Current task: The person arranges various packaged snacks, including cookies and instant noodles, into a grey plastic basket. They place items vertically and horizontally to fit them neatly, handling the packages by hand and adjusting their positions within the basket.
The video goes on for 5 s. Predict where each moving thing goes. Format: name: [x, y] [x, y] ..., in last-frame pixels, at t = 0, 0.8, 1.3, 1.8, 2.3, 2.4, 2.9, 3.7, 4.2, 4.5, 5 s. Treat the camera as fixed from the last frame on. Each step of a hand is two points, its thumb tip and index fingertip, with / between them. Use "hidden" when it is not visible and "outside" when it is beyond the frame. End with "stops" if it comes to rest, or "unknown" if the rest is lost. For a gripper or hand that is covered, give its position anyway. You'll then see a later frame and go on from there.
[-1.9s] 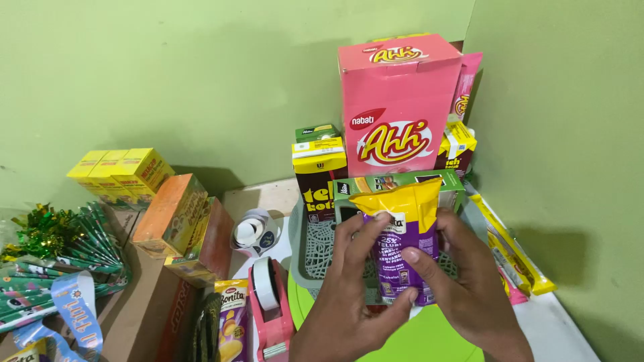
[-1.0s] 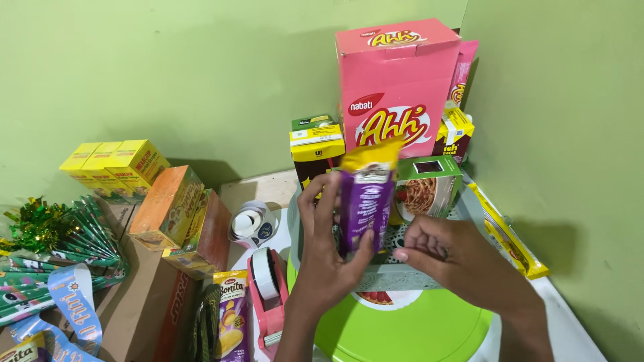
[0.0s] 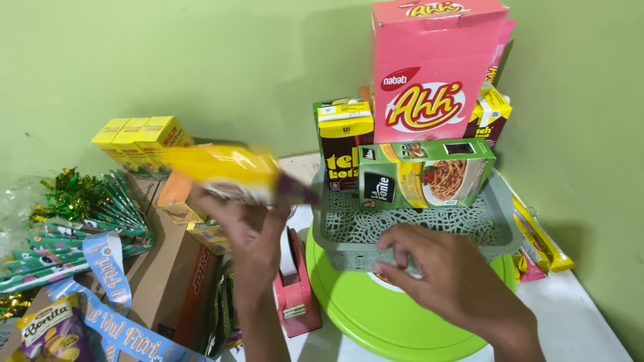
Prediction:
yellow and purple Bonita snack packet: [240, 179] [203, 181] [249, 185] [251, 184] [248, 188] [247, 187] [220, 177] [392, 165] [417, 175] [429, 171] [439, 166]
piece of clear tape: hidden hidden hidden hidden hidden hidden [316, 357] hidden hidden hidden [484, 197]
left hand: [292, 188]/[225, 164] [230, 190]/[196, 178] [259, 194]/[249, 181] [259, 193]/[243, 176] [256, 194]/[240, 179] [256, 194]/[241, 179] [241, 188]/[228, 177] [402, 176]/[382, 146] [425, 182]/[390, 149] [422, 190]/[392, 164] [446, 195]/[459, 171]
right hand: [378, 270]/[384, 257] [284, 334]/[281, 292] [299, 314]/[288, 292] [305, 333]/[291, 318] [312, 340]/[300, 328] [309, 342]/[299, 328] outside/[295, 339] [468, 201]/[493, 198] [462, 214]/[481, 205] [481, 211]/[489, 205] [489, 208]/[513, 198]

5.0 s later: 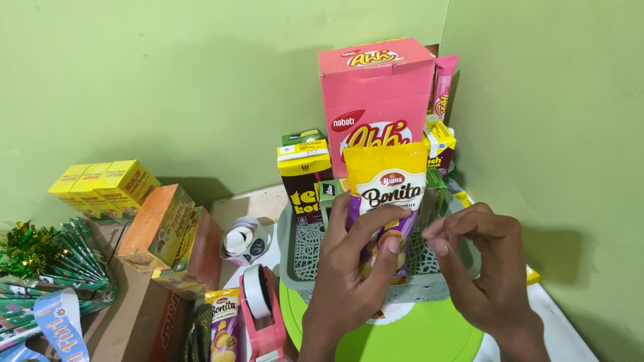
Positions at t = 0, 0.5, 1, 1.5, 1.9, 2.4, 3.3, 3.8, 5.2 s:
yellow and purple Bonita snack packet: [385, 209] [393, 213] [402, 217] [388, 222] [387, 223] [381, 220] [385, 223] [389, 220] [379, 222]
piece of clear tape: [435, 233] [424, 235] [428, 237] [442, 231] [417, 244] [413, 240] [413, 241] [414, 235] [409, 235]
left hand: [394, 237]/[405, 213] [404, 251]/[409, 220] [415, 251]/[415, 226] [408, 247]/[397, 229] [404, 244]/[392, 225] [395, 241]/[387, 221] [403, 241]/[387, 228] [399, 243]/[390, 229] [399, 236]/[379, 227]
right hand: [440, 243]/[459, 233] [427, 243]/[445, 228] [423, 247]/[451, 223] [450, 236]/[459, 214] [425, 251]/[426, 249] [421, 245]/[424, 244] [419, 244]/[423, 246] [421, 238]/[425, 241] [415, 240]/[418, 241]

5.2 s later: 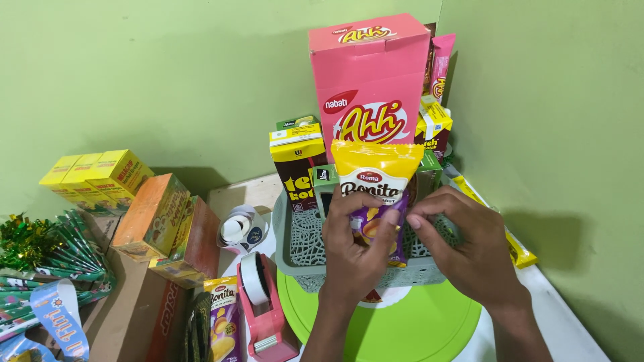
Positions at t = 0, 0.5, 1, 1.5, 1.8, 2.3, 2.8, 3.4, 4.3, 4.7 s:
yellow and purple Bonita snack packet: [374, 201] [375, 197] [369, 195] [368, 197] [367, 197] [374, 188] [293, 180] [274, 186] [272, 174] [285, 168]
piece of clear tape: [406, 214] [406, 209] [405, 210] [403, 212] [403, 213] [406, 209] [377, 219] [349, 197] [309, 164] [317, 165]
left hand: [395, 215]/[375, 206] [387, 213]/[388, 190] [388, 217]/[379, 181] [385, 211]/[378, 183] [388, 214]/[376, 186] [386, 218]/[388, 179] [311, 211]/[291, 171] [287, 207]/[259, 165] [291, 198]/[263, 176] [302, 201]/[280, 175]
right hand: [411, 218]/[415, 220] [412, 213]/[414, 212] [413, 212]/[414, 214] [410, 216]/[413, 214] [409, 215]/[412, 215] [416, 211]/[417, 208] [382, 228]/[379, 215] [328, 205]/[343, 173] [317, 165]/[320, 162] [326, 167]/[326, 158]

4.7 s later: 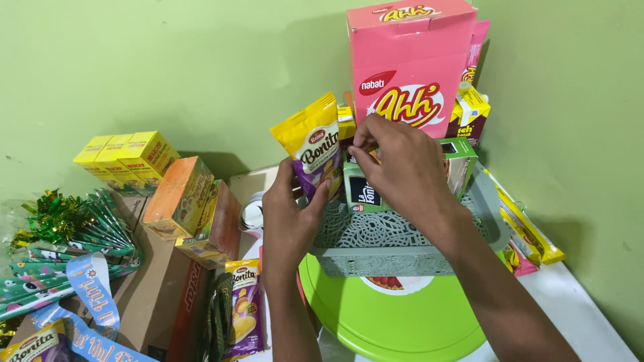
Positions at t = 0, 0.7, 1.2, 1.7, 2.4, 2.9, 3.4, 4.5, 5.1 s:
yellow and purple Bonita snack packet: [314, 151] [302, 165] [304, 181] [285, 176] [386, 210] [280, 170] [320, 152] [323, 159] [326, 155]
piece of clear tape: [347, 148] [340, 175] [339, 187] [375, 196] [432, 208] [469, 197] [458, 189] hidden hidden
left hand: [330, 184]/[309, 157] [305, 192]/[295, 169] [336, 193]/[306, 160] [279, 165]/[278, 161] [390, 197]/[401, 170] [299, 196]/[250, 149] [331, 180]/[277, 131] [334, 205]/[329, 176] [343, 184]/[331, 180]
right hand: [356, 150]/[357, 141] [356, 177]/[343, 165] [347, 192]/[339, 184] [373, 227]/[370, 223] [438, 207]/[455, 214] [480, 200]/[501, 180] [463, 197]/[488, 173] [397, 230]/[396, 213] [406, 220]/[401, 213]

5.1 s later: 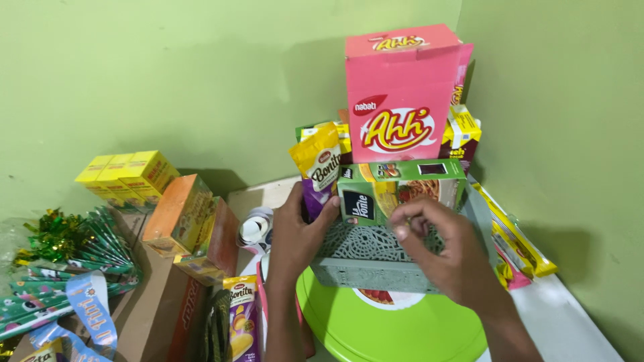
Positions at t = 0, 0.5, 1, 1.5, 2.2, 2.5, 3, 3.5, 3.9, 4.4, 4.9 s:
yellow and purple Bonita snack packet: [320, 171] [245, 195] [398, 317] stops
piece of clear tape: hidden [364, 173] [364, 177] [343, 174] [344, 158] [339, 163] [342, 168] [340, 172] [337, 176] stops
left hand: [336, 199]/[326, 195] [258, 213]/[238, 188] [341, 208]/[344, 202] [334, 169]/[336, 179] [340, 157]/[337, 172] [331, 164]/[334, 179] [330, 170]/[338, 184] [324, 172]/[333, 184] [321, 174]/[328, 193] [322, 178]/[321, 202] [322, 181]/[325, 202]
right hand: [397, 233]/[393, 227] [372, 171]/[369, 180] [370, 171]/[370, 182] [355, 167]/[340, 164] [341, 160]/[349, 152] [345, 162]/[349, 153] [353, 168]/[353, 153] [352, 171]/[352, 153] [344, 173]/[345, 156] [342, 174]/[347, 164] [343, 171]/[348, 162]

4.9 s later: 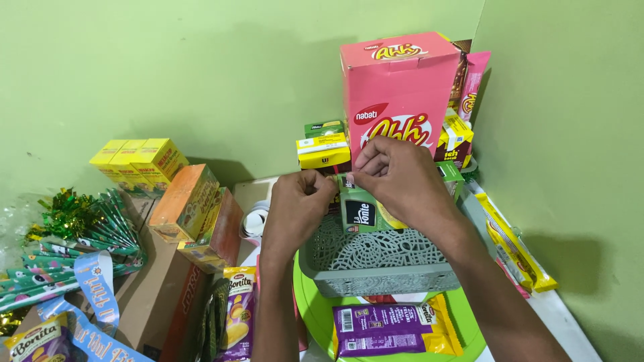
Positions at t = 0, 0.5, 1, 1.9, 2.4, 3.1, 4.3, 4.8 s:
yellow and purple Bonita snack packet: [395, 328] [395, 328] [395, 328] [395, 328] [395, 328] [399, 330] [271, 245] [295, 198]
left hand: [327, 183]/[329, 204] [330, 180]/[333, 203] [331, 183]/[332, 203] [327, 185]/[333, 203] [336, 174]/[334, 194] [425, 340]/[393, 322] [302, 267]/[269, 215] [309, 186]/[304, 177]
right hand: [349, 175]/[354, 166] [349, 175]/[356, 166] [355, 181]/[364, 158] [369, 199]/[347, 180] [350, 206]/[351, 177] [344, 184]/[347, 185] [344, 181]/[350, 188] [343, 181]/[346, 180]

